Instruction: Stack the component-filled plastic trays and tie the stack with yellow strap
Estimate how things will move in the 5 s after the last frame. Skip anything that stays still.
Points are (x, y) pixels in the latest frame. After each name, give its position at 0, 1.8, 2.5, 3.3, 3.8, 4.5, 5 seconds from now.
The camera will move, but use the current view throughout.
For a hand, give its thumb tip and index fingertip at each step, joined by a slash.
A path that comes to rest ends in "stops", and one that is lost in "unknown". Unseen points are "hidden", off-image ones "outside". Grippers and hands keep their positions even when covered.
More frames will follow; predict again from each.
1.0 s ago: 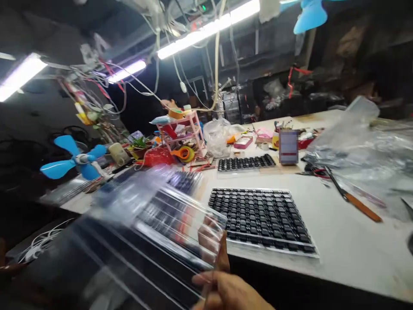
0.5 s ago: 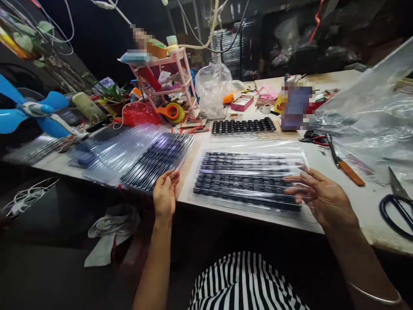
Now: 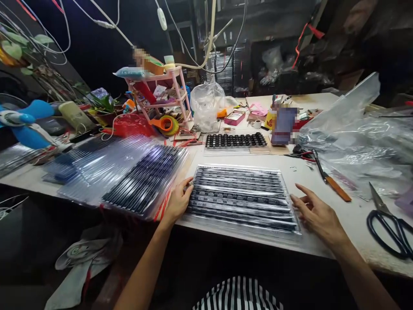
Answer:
clear ribbed plastic tray: (240, 195) (271, 182) (246, 206) (250, 195) (318, 160) (272, 148) (241, 142)
plastic tray filled with black components: (240, 200) (271, 196) (246, 209) (244, 206) stops
left hand: (195, 186)/(195, 178) (185, 191)/(189, 189) (197, 192)/(195, 183) (184, 189)/(188, 181) (190, 192)/(191, 183) (209, 165)/(210, 162) (194, 176)/(192, 169)

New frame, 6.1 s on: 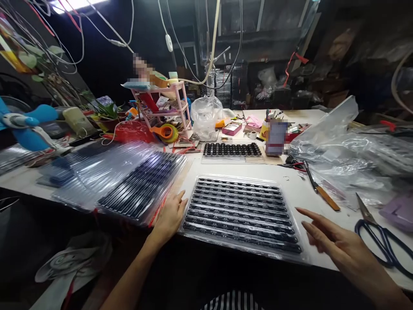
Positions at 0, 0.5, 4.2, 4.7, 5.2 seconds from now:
clear ribbed plastic tray: (240, 212) (238, 211) (241, 199) (237, 212) (237, 212)
plastic tray filled with black components: (240, 214) (240, 214) (241, 202) (236, 215) (236, 215)
right hand: (302, 224)/(294, 207) (245, 211)/(243, 187) unknown

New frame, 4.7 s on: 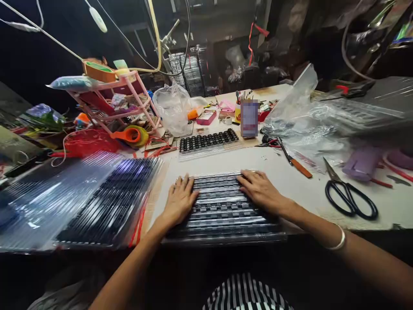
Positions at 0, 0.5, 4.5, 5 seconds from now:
left hand: (195, 190)/(190, 177) (213, 198)/(203, 175) (344, 277)/(343, 266) (169, 268)/(178, 255)

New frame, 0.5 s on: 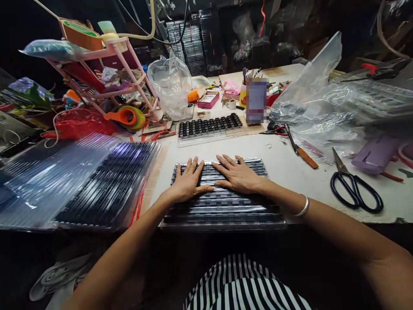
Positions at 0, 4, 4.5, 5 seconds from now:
left hand: (213, 186)/(203, 162) (338, 265)/(338, 255) (167, 252)/(176, 239) (125, 222)/(108, 209)

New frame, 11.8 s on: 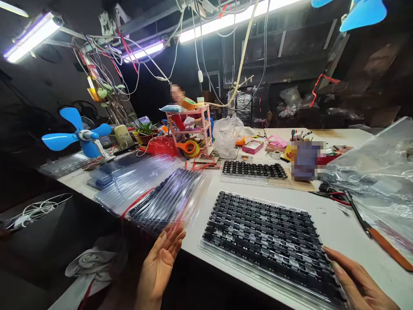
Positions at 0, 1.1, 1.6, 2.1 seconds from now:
plastic tray filled with black components: (268, 241) (265, 233) stops
left hand: (168, 238)/(171, 227) (160, 215)/(173, 212) (141, 233)/(166, 232) (209, 247)/(207, 228)

